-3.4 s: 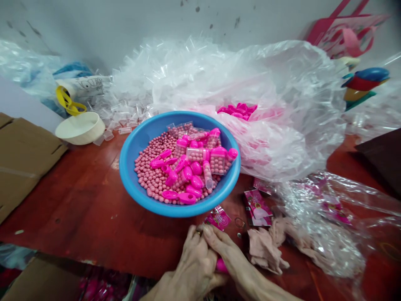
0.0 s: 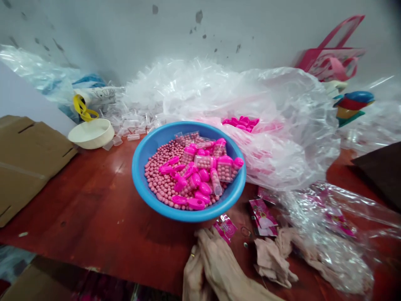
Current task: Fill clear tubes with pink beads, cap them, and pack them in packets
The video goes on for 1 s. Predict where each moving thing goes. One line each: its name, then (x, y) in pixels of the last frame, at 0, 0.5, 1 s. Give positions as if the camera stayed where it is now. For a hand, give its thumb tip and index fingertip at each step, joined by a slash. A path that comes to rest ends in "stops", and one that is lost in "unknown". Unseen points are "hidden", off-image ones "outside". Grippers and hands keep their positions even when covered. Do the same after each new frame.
right hand: (198, 247)/(190, 240) (201, 253)/(193, 252) (204, 232)/(195, 232)

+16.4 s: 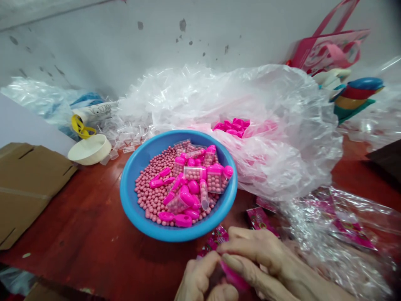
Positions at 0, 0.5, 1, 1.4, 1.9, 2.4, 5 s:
clear tube of pink beads: hidden hidden hidden (219, 266) (224, 284) (217, 272) hidden
pink hinged cap: (233, 274) (234, 278) (223, 260) (226, 250) (230, 269) (221, 259) hidden
right hand: (229, 260)/(226, 275) (231, 277)/(235, 273) (221, 262)/(232, 260) (237, 235)/(227, 226) (238, 277)/(218, 251) (215, 271)/(211, 246) (217, 272)/(206, 265)

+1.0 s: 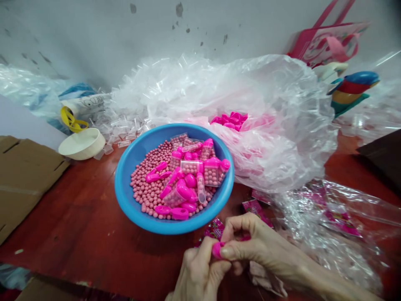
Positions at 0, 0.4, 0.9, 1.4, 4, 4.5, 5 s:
clear tube of pink beads: hidden (215, 256) (220, 272) (213, 261) hidden hidden (224, 282)
pink hinged cap: (219, 250) (222, 241) (225, 259) (217, 250) hidden hidden (226, 267)
left hand: (225, 260)/(225, 260) (223, 255)/(227, 242) unknown
right hand: (217, 252)/(227, 250) (233, 226)/(223, 218) (233, 266)/(214, 242) (210, 261)/(207, 237) (213, 261)/(202, 255) unknown

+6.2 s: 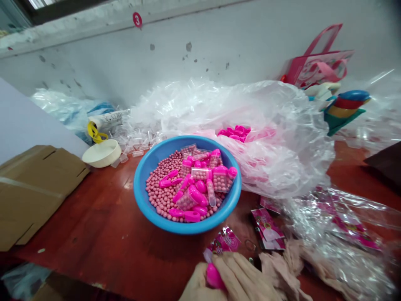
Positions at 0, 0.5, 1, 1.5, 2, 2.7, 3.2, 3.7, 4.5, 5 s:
clear tube of pink beads: (223, 257) (216, 230) hidden hidden hidden (205, 181) (205, 181) (205, 181) hidden hidden
pink hinged cap: (214, 275) (227, 211) (218, 194) (211, 182) (207, 174) (207, 174) (207, 174) (207, 174) hidden hidden
pink hinged cap: (169, 178) (169, 178) (173, 173) (169, 173) (184, 185) (196, 193) (199, 192) (198, 190) (192, 184) (170, 178)
clear tube of pink beads: (189, 150) (189, 150) (189, 150) (189, 150) (189, 150) (190, 150) (182, 152) (172, 155) (177, 202) (163, 197)
right hand: (228, 281)/(209, 258) (211, 240)/(222, 196) (201, 182)/(203, 167) (207, 183)/(208, 168) (193, 202)/(180, 191) (204, 196)/(200, 196) (206, 194)/(201, 194) (206, 193)/(202, 194) (200, 186)/(194, 190) (174, 180)/(176, 188)

